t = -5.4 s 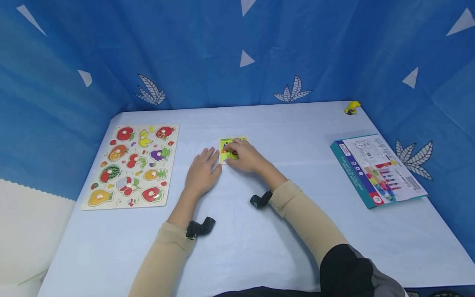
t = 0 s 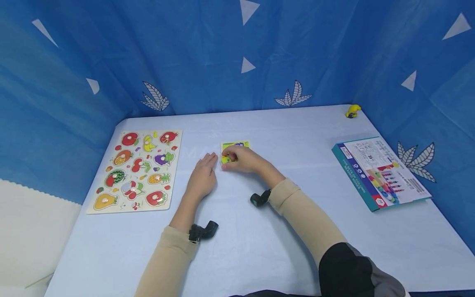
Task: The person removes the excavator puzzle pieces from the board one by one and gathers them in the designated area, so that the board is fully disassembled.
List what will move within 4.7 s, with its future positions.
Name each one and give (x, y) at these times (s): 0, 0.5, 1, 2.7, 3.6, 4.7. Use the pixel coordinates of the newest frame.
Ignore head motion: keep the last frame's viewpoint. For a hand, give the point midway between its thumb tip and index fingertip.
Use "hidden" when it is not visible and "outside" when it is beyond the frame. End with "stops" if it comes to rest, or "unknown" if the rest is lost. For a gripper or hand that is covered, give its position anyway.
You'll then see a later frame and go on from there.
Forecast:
green puzzle piece with purple bucket tip: (226, 159) (232, 154) (256, 154) (270, 166) stops
right hand: (221, 161) (228, 156) (253, 156) (268, 167) (264, 158) (223, 152)

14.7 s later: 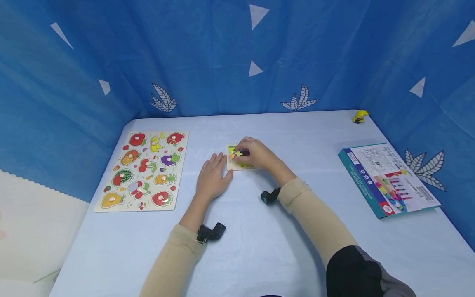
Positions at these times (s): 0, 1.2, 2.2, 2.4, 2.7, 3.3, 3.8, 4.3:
green puzzle piece with orange patch: (237, 153) (273, 150) (275, 153) stops
right hand: (234, 156) (272, 151) (274, 154) (274, 154) (275, 155) (272, 150) (242, 147) (231, 150)

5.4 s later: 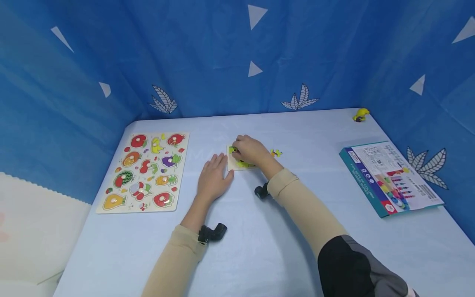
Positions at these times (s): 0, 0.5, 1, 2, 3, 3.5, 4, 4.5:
green puzzle piece with excavator arm: (232, 150) (232, 150) (232, 150) (232, 150) (232, 150) (233, 150) (233, 150) (254, 139)
right hand: (231, 152) (231, 152) (232, 152) (231, 151) (230, 150) (231, 153) (231, 153) (252, 141)

